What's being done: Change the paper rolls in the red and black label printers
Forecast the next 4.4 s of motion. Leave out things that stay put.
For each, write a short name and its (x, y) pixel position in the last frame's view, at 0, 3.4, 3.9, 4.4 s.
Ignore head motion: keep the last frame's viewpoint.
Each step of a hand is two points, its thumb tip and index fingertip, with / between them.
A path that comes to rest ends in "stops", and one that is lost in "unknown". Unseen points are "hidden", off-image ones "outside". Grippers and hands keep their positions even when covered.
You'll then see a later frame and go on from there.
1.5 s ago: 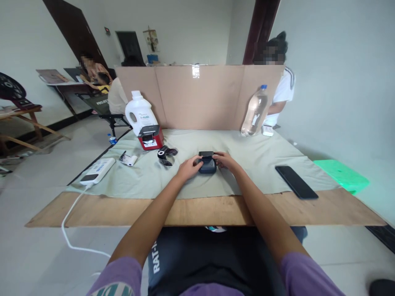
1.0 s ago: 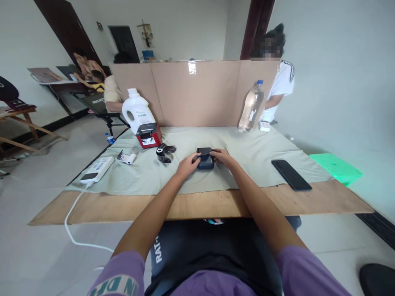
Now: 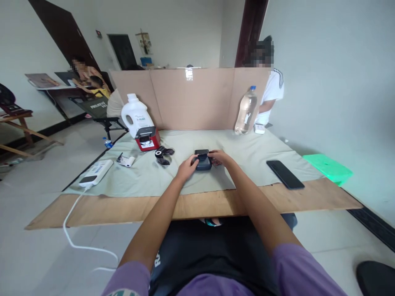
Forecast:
black label printer: (202, 160) (236, 138) stops
red label printer: (147, 139) (154, 123) (203, 141) (205, 143)
right hand: (206, 156)/(207, 155) (161, 135)/(164, 122) (205, 155)/(214, 141) (206, 159)/(214, 143)

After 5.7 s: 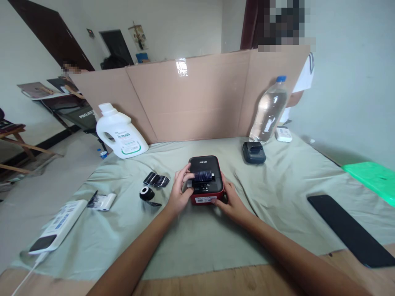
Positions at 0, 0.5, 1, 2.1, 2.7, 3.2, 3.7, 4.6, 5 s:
wide black paper roll: hidden hidden (205, 185) (203, 181) (126, 174) (134, 171) (132, 174) (129, 180) (129, 180)
small black roll with glossy label strip: (156, 179) (156, 179) (156, 179) (156, 179) (156, 179) (156, 179) (154, 164) (200, 175) (203, 180)
right hand: (212, 200)/(220, 172) (214, 198)/(220, 171) (214, 199)/(221, 173) (214, 199)/(220, 174) (215, 199)/(221, 174) (214, 199)/(219, 174) (214, 198)/(220, 174) (215, 161)/(206, 158) (209, 176)/(202, 172)

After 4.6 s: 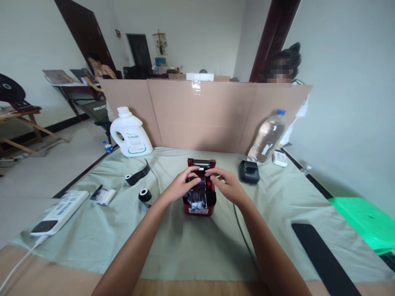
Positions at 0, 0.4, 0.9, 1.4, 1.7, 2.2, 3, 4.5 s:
small black roll with glossy label strip: (196, 187) (199, 192) (199, 193) (203, 192) hidden hidden hidden hidden
left hand: (200, 179)/(202, 169) (202, 182)/(202, 173) (197, 199)/(200, 194) (200, 194)/(202, 193) (199, 191)/(197, 196) (190, 183)/(195, 165) (188, 187)/(190, 166) (126, 185)/(127, 179)
right hand: (211, 177)/(204, 173) (204, 189)/(199, 184) (205, 185)/(201, 180) (213, 168)/(214, 159) (212, 179)/(211, 174) (212, 187)/(209, 172) (211, 186)/(207, 174) (212, 185)/(208, 176)

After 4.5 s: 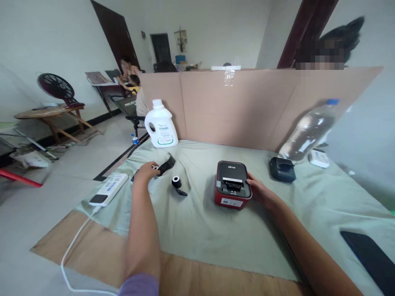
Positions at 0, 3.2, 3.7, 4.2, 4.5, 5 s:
black label printer: (282, 170) hidden (279, 166) (237, 189) (237, 193) (235, 194)
red label printer: (232, 185) (164, 152) stops
left hand: (158, 173)/(158, 167) (243, 224)/(245, 205) (244, 228)/(244, 206) (226, 198)/(228, 184) (225, 199)/(230, 187) (222, 201)/(230, 190)

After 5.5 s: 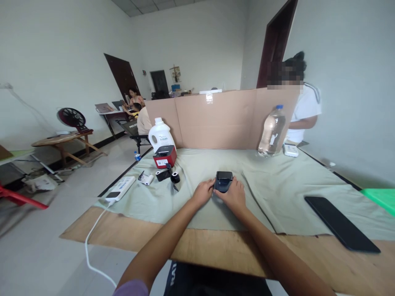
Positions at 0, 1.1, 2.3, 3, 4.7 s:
thin black paper roll: hidden hidden (225, 176) (225, 175) (172, 161)
right hand: (217, 190)/(234, 177) (216, 190)/(232, 178) (231, 170)/(229, 169) (227, 178)/(226, 173) (167, 165)/(172, 160)

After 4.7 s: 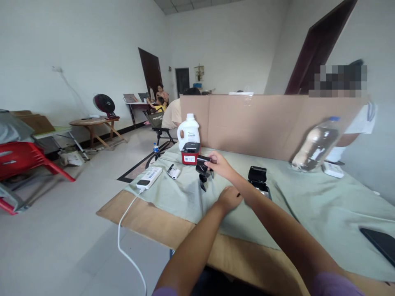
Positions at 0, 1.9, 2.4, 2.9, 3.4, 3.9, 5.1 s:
black label printer: (259, 183) (261, 191) (261, 190) (260, 196) (258, 197) (274, 185) (299, 177)
thin black paper roll: (204, 160) (212, 167) stops
left hand: (240, 194)/(246, 192) (255, 199)/(260, 197) (254, 198)/(259, 196) (254, 197)/(259, 196) (254, 200)/(255, 186) (270, 196)/(272, 178) (208, 146)/(206, 140)
right hand: (204, 163)/(208, 159) (259, 182)/(258, 183) (264, 172)/(263, 166) (260, 186)/(258, 179) (259, 188)/(260, 183) (281, 173)/(273, 177) (241, 158)/(240, 152)

